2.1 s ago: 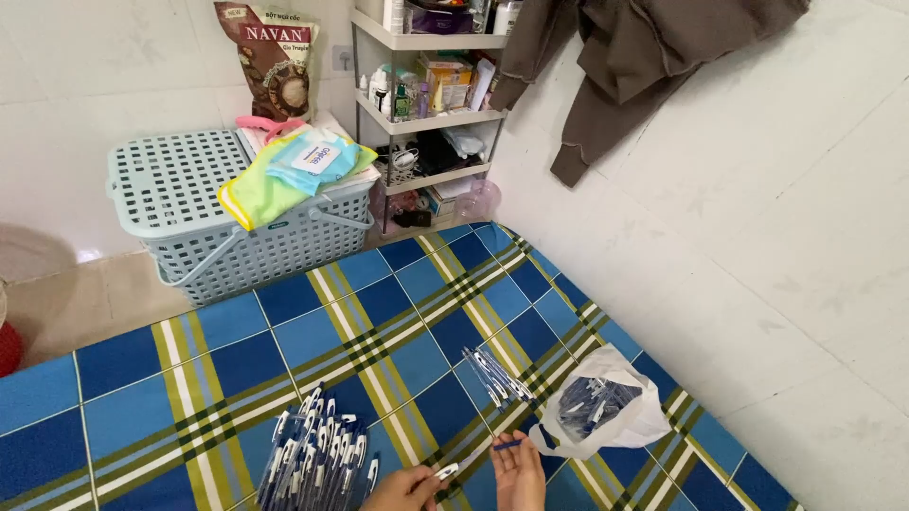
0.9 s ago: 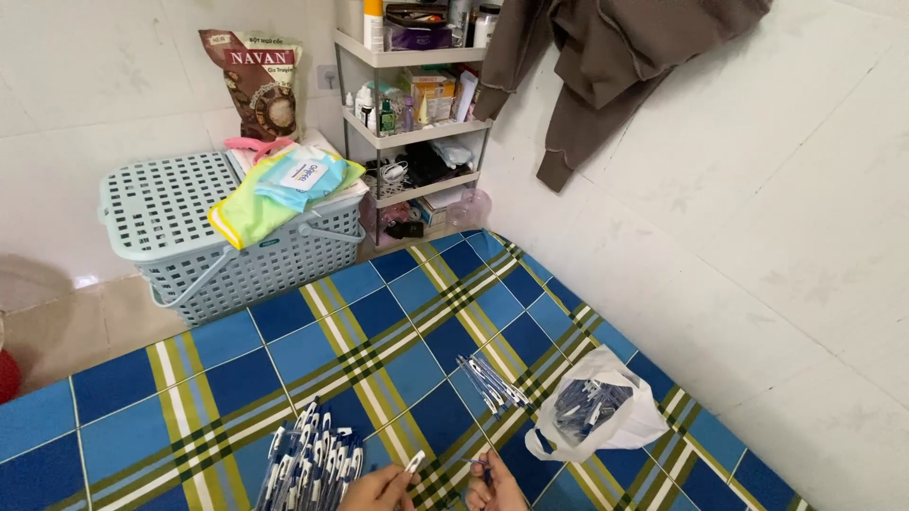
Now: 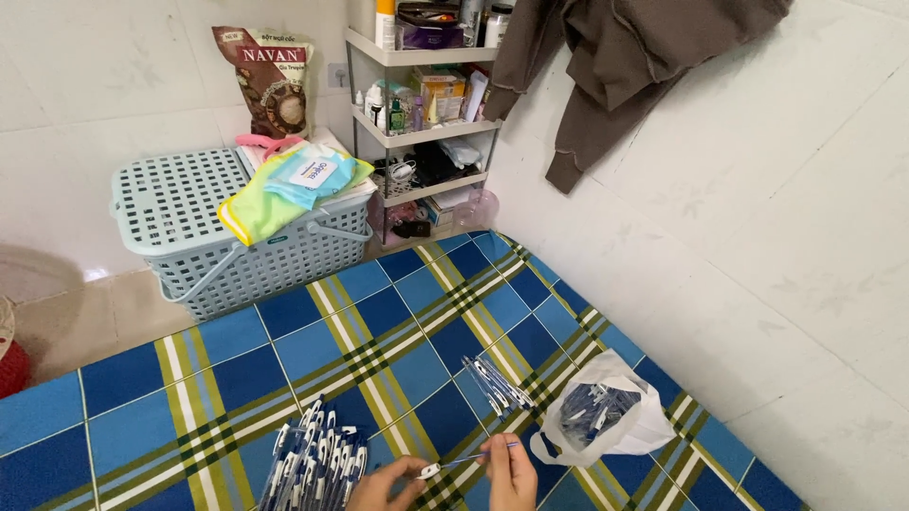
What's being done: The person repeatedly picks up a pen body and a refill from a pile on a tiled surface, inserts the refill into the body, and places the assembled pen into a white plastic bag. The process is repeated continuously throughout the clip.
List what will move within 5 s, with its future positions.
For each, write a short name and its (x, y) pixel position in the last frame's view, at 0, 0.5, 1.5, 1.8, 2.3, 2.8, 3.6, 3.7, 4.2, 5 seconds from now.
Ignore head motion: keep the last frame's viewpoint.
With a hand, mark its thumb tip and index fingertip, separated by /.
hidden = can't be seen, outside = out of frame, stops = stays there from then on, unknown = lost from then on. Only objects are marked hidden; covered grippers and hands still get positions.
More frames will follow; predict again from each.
blue-tipped pen refill: (476, 456) (459, 460) (452, 465) (456, 463) (463, 460) (460, 455) hidden hidden hidden hidden
left hand: (424, 481)/(431, 468) (426, 482)/(434, 469) (432, 489)/(435, 480) (422, 492)/(433, 485) (434, 489)/(447, 489) (423, 481)/(444, 476) (432, 490)/(447, 477) (432, 490)/(447, 480) (340, 480)/(338, 465) (444, 497)/(436, 491)
right hand: (501, 434)/(480, 450) (454, 453)/(448, 455) (457, 460)/(440, 444) (458, 462)/(458, 484) (475, 441)/(467, 449) (476, 436)/(464, 440) (452, 468)/(450, 482) (453, 464)/(441, 470) (485, 433)/(489, 410) (469, 457)/(457, 458)

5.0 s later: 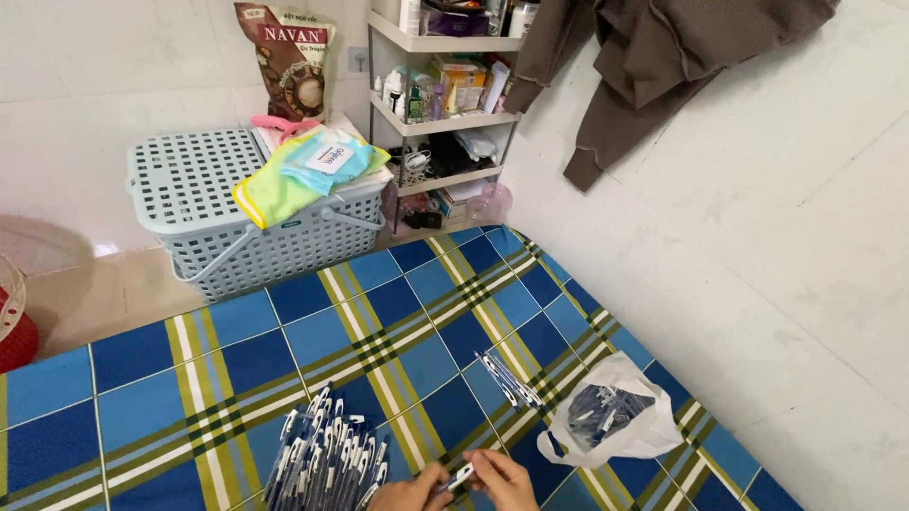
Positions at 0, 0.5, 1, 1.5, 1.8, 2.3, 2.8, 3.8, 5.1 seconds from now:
clear pen with white clip: (457, 477) (443, 467) (447, 462) (424, 451) (425, 453) (428, 450) (433, 453) (439, 453) (388, 465)
blue-tipped pen refill: hidden (511, 465) (475, 476) (474, 453) (476, 456) (486, 448) (487, 441) (461, 440) hidden
left hand: (451, 491)/(442, 484) (439, 477)/(438, 470) (428, 462)/(436, 450) (414, 458)/(417, 451) (412, 456)/(420, 453) (420, 458)/(425, 452) (422, 457)/(431, 452) (429, 455)/(435, 453) (383, 480)/(380, 483)
right hand: (477, 452)/(464, 452) (523, 438)/(509, 428) (478, 441)/(453, 460) (501, 442)/(483, 448) (499, 445)/(484, 452) (525, 436)/(506, 437) (528, 420)/(509, 427) (476, 426)/(467, 429) (481, 411)/(489, 407)

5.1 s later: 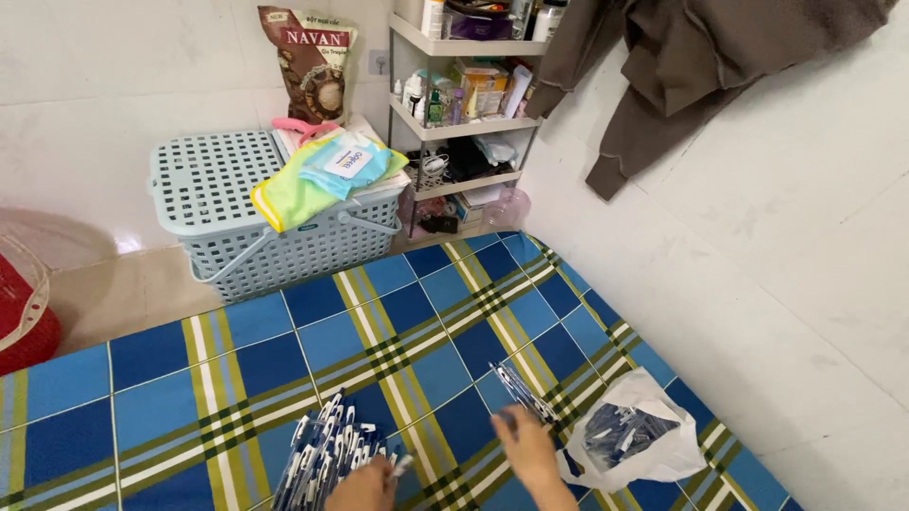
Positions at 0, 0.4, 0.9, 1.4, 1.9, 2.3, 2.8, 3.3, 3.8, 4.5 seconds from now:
clear pen with white clip: hidden (515, 413) (475, 486) (458, 472) (461, 454) (434, 430) (433, 431) (452, 459) (461, 475) (458, 477)
blue-tipped pen refill: hidden hidden hidden (510, 442) (474, 478) (473, 448) (487, 456) (503, 457) (489, 468) hidden
left hand: (394, 482)/(390, 485) (369, 464)/(371, 440) (469, 496)/(469, 486) (459, 480)/(455, 475) (437, 453)/(452, 438) (425, 432)/(428, 425) (423, 435)/(434, 452) (441, 463)/(451, 455) (450, 477)/(454, 489) (452, 476)/(452, 492)
right hand: (493, 417)/(502, 412) (524, 433)/(530, 430) (488, 463)/(489, 473) (530, 437)/(530, 422) (482, 441)/(454, 451) (487, 447)/(485, 448) (501, 450)/(494, 443) (508, 455)/(508, 441) (505, 451)/(492, 441) (467, 464)/(472, 472)

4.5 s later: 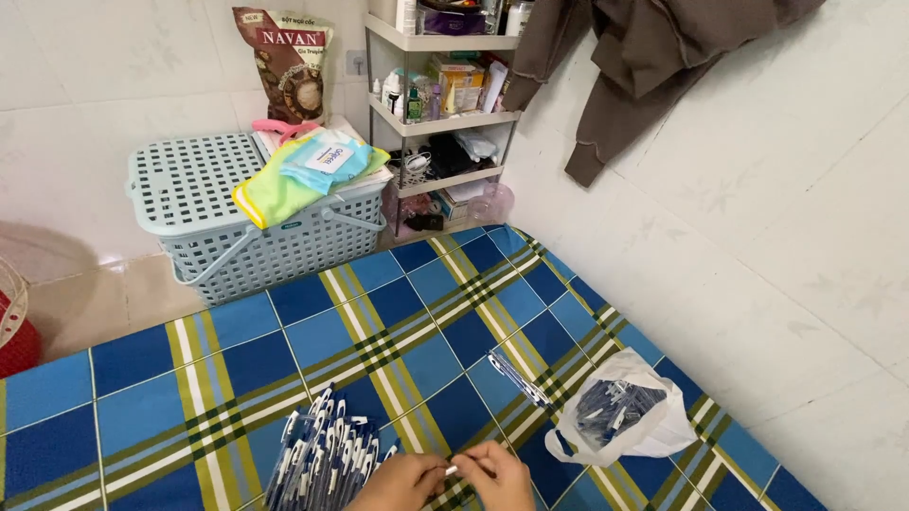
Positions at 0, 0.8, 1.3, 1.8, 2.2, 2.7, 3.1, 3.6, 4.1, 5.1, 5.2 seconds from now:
clear pen with white clip: hidden (519, 407) (461, 447) (460, 443) (466, 453) (447, 465) (425, 428) (432, 425) (445, 450) (475, 477) (474, 477)
blue-tipped pen refill: hidden hidden hidden (482, 437) (516, 453) (469, 490) (467, 444) (487, 450) (493, 440) (494, 463) (492, 463)
left hand: (444, 469)/(445, 486) (352, 469)/(351, 443) (463, 473)/(466, 426) (454, 449)/(448, 457) (460, 459)/(455, 464) (430, 458)/(437, 457) (416, 435)/(418, 429) (425, 430)/(431, 454) (439, 459)/(440, 456) (465, 488)/(469, 484) (465, 487)/(468, 484)
right hand: (459, 456)/(464, 465) (521, 422)/(521, 408) (475, 438)/(468, 438) (496, 417)/(470, 427) (541, 427)/(524, 436) (464, 446)/(449, 466) (490, 442)/(474, 439) (500, 436)/(485, 441) (530, 421)/(504, 426) (514, 431)/(503, 415) (510, 433)/(498, 416)

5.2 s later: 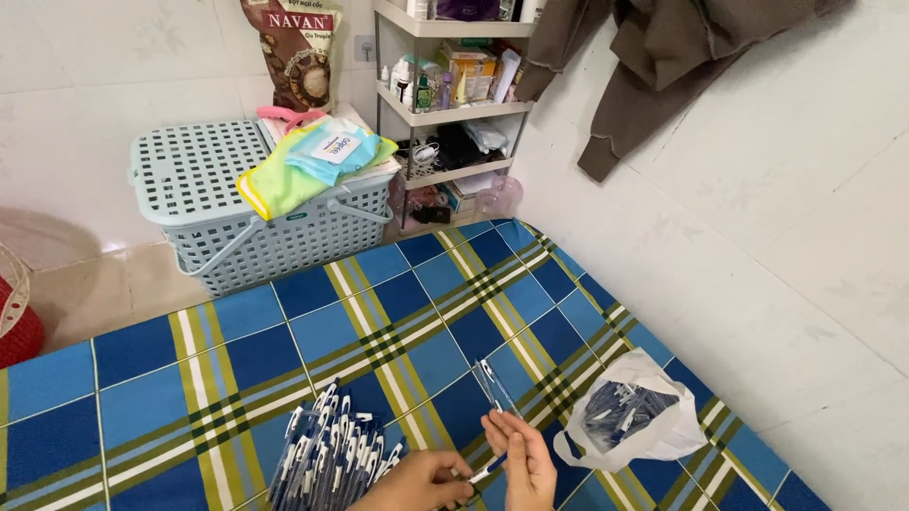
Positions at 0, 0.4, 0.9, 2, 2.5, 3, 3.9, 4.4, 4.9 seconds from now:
clear pen with white clip: (479, 476) (480, 469) (445, 462) hidden hidden hidden hidden hidden hidden
clear pen with white clip: hidden hidden (497, 405) (467, 452) (464, 444) (436, 447) (426, 422) (429, 415) (433, 436)
blue-tipped pen refill: hidden hidden hidden hidden (502, 428) (456, 471) (474, 438) stops
left hand: (470, 486)/(473, 483) (470, 482)/(473, 477) (438, 480)/(432, 475) (459, 469)/(455, 462) (450, 450)/(456, 461) (412, 440)/(426, 442) (419, 429)/(419, 425) (419, 426)/(421, 434) (424, 442)/(424, 440)
right hand: (516, 432)/(504, 415) (507, 432)/(493, 416) (476, 433)/(464, 440) (481, 426)/(477, 429) (520, 414)/(512, 408) (456, 436)/(438, 449) (483, 437)/(485, 439) (491, 436)/(489, 437) (501, 434)/(494, 433)

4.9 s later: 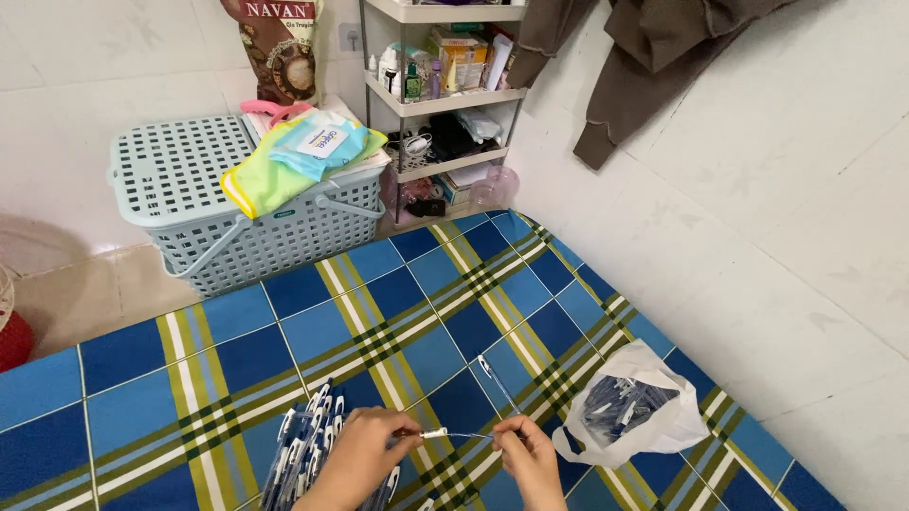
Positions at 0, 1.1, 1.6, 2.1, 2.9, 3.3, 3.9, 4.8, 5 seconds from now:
clear pen with white clip: (432, 434) (448, 453) (451, 453) (449, 453) (444, 465) hidden hidden hidden hidden
clear pen with white clip: (497, 382) (497, 382) (497, 382) (497, 382) (497, 382) (497, 381) (426, 423) (460, 447) (453, 444)
left hand: (422, 441)/(422, 439) (426, 460)/(437, 458) (438, 463)/(440, 460) (437, 464)/(438, 459) (431, 471)/(432, 470) (356, 458)/(360, 458) (433, 432)/(433, 436) (453, 454)/(456, 453) (452, 456)/(452, 445)
right hand: (501, 430)/(493, 429) (494, 436)/(470, 416) (497, 417)/(483, 409) (467, 426)/(459, 428) (448, 449)/(458, 471) (488, 429)/(493, 406) (428, 460)/(439, 455) (523, 410)/(510, 415) (533, 416)/(522, 410)

